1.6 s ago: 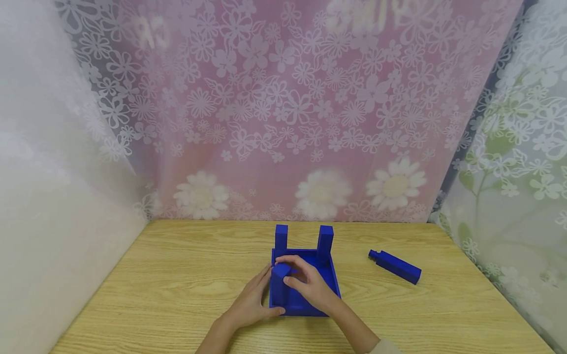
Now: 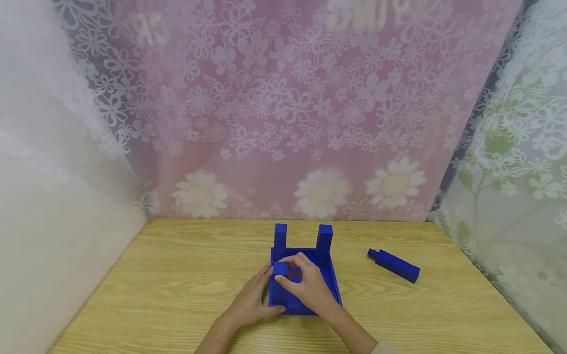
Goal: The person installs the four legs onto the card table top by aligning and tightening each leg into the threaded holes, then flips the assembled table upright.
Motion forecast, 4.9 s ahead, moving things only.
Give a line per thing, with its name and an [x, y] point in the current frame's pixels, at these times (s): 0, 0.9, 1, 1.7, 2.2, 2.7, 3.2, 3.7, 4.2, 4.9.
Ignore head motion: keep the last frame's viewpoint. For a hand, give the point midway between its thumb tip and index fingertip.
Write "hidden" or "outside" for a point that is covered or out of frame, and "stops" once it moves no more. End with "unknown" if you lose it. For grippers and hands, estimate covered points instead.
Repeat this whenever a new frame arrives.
blue table leg: [395, 265] [395, 265] [395, 265] [395, 265] [395, 264] [396, 264] [396, 264] [391, 260] [387, 259] [378, 263]
right hand: [283, 270] [320, 259] [330, 256] [391, 252] [399, 260] [400, 261] [402, 261] [398, 258] [393, 257] [383, 259]

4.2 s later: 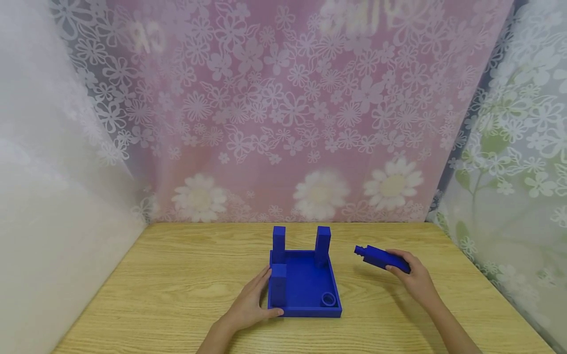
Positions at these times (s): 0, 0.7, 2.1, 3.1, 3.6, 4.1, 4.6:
blue table leg: [384, 260] [374, 263] [358, 287] [349, 293] [342, 286] [333, 286] [331, 284]
right hand: [391, 257] [381, 260] [365, 284] [357, 291] [346, 277] [333, 274] [338, 262]

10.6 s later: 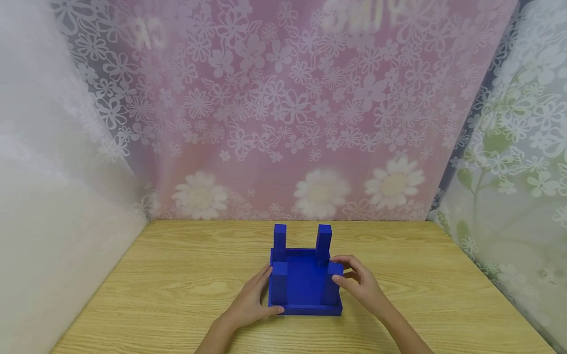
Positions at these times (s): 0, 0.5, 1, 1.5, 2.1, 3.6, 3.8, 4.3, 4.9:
blue table leg: [279, 282] [279, 282] [279, 282] [279, 282] [279, 282] [279, 282] [279, 282] [279, 280] [278, 269]
blue table leg: [332, 282] [333, 283] [333, 283] [333, 283] [333, 283] [333, 284] [333, 284] [333, 281] [332, 268]
right hand: [338, 266] [341, 264] [338, 265] [338, 267] [337, 268] [332, 294] stops

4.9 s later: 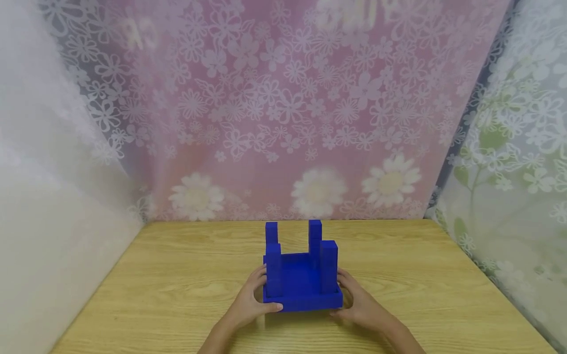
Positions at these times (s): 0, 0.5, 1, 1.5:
left hand: [287, 289] [282, 287] [276, 281] unknown

